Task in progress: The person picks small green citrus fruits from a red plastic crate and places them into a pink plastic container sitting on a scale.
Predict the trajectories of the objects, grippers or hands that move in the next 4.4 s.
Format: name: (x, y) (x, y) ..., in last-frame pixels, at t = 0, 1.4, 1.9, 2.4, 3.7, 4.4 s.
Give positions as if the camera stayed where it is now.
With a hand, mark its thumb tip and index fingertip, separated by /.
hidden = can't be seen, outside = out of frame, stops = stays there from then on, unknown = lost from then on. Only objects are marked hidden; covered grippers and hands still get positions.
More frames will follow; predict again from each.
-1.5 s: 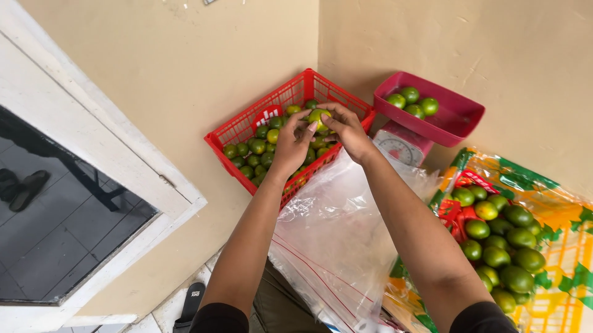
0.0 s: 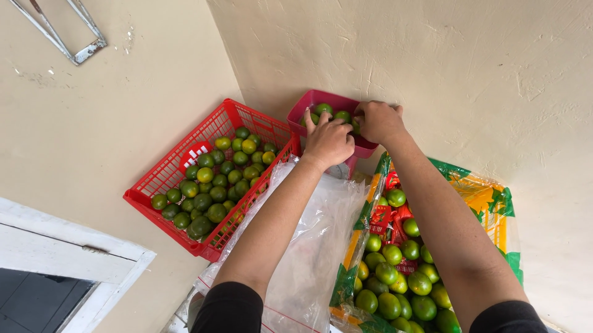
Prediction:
left hand: (347, 139)/(350, 132) (232, 195)/(219, 190) (219, 191)/(205, 187) (205, 173)/(192, 166) (199, 170)/(199, 158) (194, 171)/(195, 155)
right hand: (360, 120)/(359, 114) (253, 196)/(232, 180) (249, 196)/(229, 177) (214, 165)/(218, 155) (217, 158)/(216, 152) (218, 154)/(219, 146)

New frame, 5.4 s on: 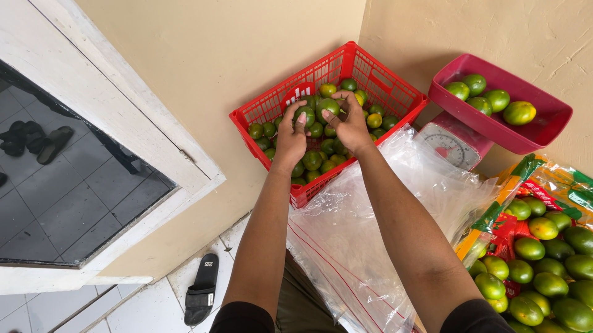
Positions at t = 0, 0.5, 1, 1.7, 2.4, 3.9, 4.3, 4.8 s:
green citrus fruit: (304, 117) (306, 117) (307, 113) (309, 116) (309, 118) hidden (504, 80) hidden
green citrus fruit: (328, 109) (328, 111) (332, 108) (329, 108) (330, 111) (450, 69) (529, 77) hidden
left hand: (300, 115)/(306, 101) (307, 114)/(306, 101) (301, 112)/(306, 96) (300, 113)/(309, 99) (301, 114)/(307, 103) (440, 102)/(444, 55) (498, 98)/(517, 67) (486, 101)/(488, 98)
right hand: (324, 109)/(330, 96) (328, 105)/(324, 94) (331, 101)/(327, 92) (322, 103)/(323, 93) (320, 109)/(332, 97) (442, 69)/(454, 58) (525, 75)/(537, 67) (498, 94)/(505, 89)

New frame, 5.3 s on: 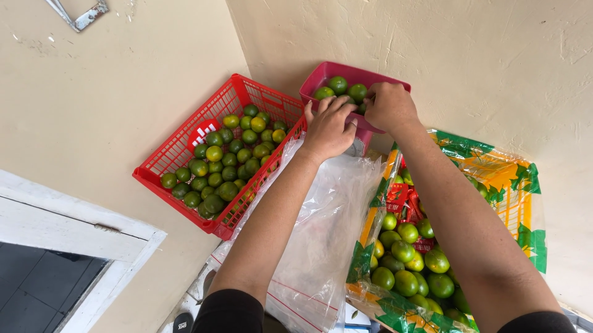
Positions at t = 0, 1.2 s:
left hand: (356, 123)/(355, 110) (276, 211)/(280, 193)
right hand: (370, 103)/(371, 97) (296, 232)/(289, 200)

